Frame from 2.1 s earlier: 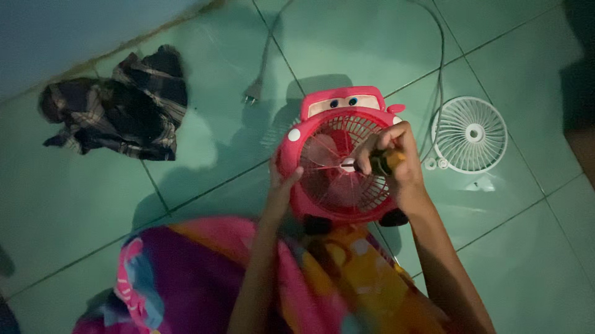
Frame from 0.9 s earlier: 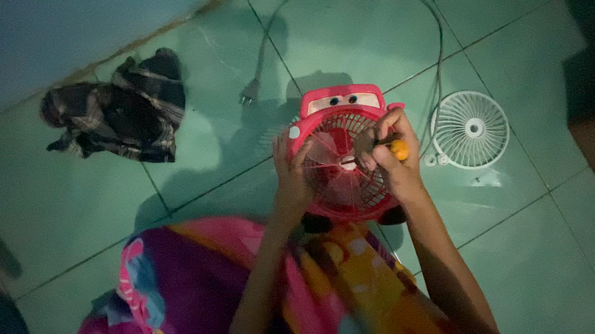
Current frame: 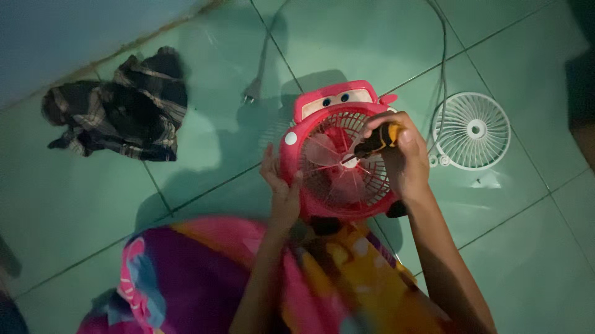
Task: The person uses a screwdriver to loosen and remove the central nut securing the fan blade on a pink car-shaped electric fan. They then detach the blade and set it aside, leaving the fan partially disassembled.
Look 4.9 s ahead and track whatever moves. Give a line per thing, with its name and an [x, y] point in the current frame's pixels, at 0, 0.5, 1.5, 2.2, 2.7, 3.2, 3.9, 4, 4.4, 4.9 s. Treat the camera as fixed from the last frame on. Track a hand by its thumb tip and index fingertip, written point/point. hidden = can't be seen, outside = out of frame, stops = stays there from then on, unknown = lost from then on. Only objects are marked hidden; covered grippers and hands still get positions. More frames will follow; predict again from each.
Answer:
left hand: [299, 172]/[266, 151] [300, 167]/[270, 151] [297, 169]/[263, 152] [296, 168]/[267, 149] [296, 167]/[267, 149] [297, 170]/[268, 156] [295, 172]/[273, 157] [296, 171]/[272, 157] [295, 173]/[288, 155] [294, 173]/[290, 154]
right hand: [408, 132]/[375, 126] [377, 147]/[391, 127] [403, 128]/[379, 128] [396, 129]/[366, 122] [389, 134]/[363, 122] [367, 143]/[387, 126] [391, 139]/[366, 127] [403, 134]/[366, 126] [403, 128]/[369, 120] [375, 143]/[382, 124]

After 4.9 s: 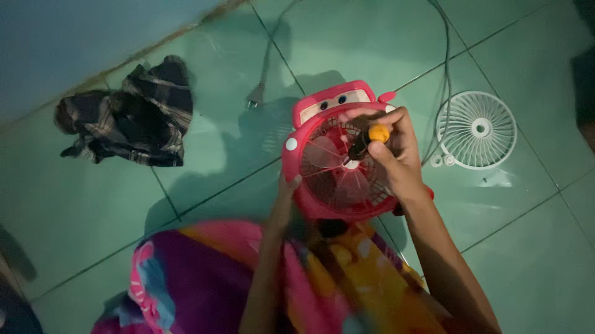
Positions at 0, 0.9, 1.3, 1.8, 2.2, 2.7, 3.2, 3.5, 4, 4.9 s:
black and yellow screwdriver: [368, 141] [372, 149] [371, 154] [344, 167] [366, 163] [355, 161] [372, 149] [366, 148] [392, 168] [450, 180]
pink car-shaped electric fan: [351, 156] [352, 158] [354, 162] [341, 161] [348, 171] [345, 165] [351, 163] [350, 164] [351, 164] [352, 160]
left hand: [297, 176]/[293, 157] [299, 178]/[286, 161] [307, 173]/[281, 151] [313, 168]/[312, 156] [345, 190]/[306, 139] [350, 193]/[297, 136] [348, 208]/[303, 135] [342, 211]/[304, 134] [338, 188]/[304, 134] [337, 179]/[301, 130]
right hand: [373, 145]/[380, 126] [372, 125]/[369, 126] [360, 158]/[385, 136] [356, 164]/[333, 159] [360, 163]/[374, 148] [371, 153]/[356, 135] [352, 141]/[379, 127] [366, 166]/[369, 141] [406, 162]/[410, 161] [443, 207]/[438, 175]

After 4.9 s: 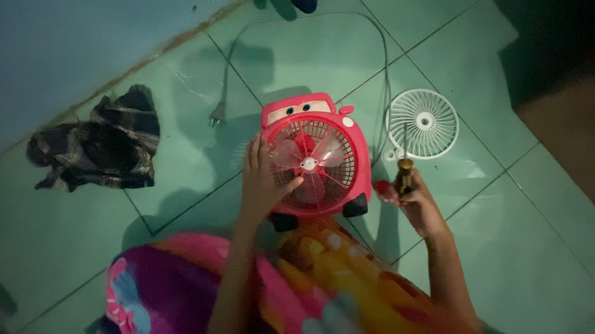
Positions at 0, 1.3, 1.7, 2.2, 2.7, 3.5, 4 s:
black and yellow screwdriver: [404, 170] [414, 187] [420, 184] [437, 193] stops
round white fan grille: [422, 123] [422, 123] [422, 123] [422, 123] [428, 116] [442, 109] [418, 95]
left hand: [301, 180]/[261, 137] [300, 167]/[261, 139] [302, 168]/[261, 139] [291, 158]/[259, 133] [277, 156]/[236, 141] [270, 156]/[253, 144] [275, 154]/[247, 140]
right hand: [400, 195]/[394, 167] [404, 184]/[442, 180] [407, 180]/[444, 169] [426, 154]/[438, 124] [421, 164]/[433, 120] [426, 160]/[451, 112] [405, 161]/[435, 110]

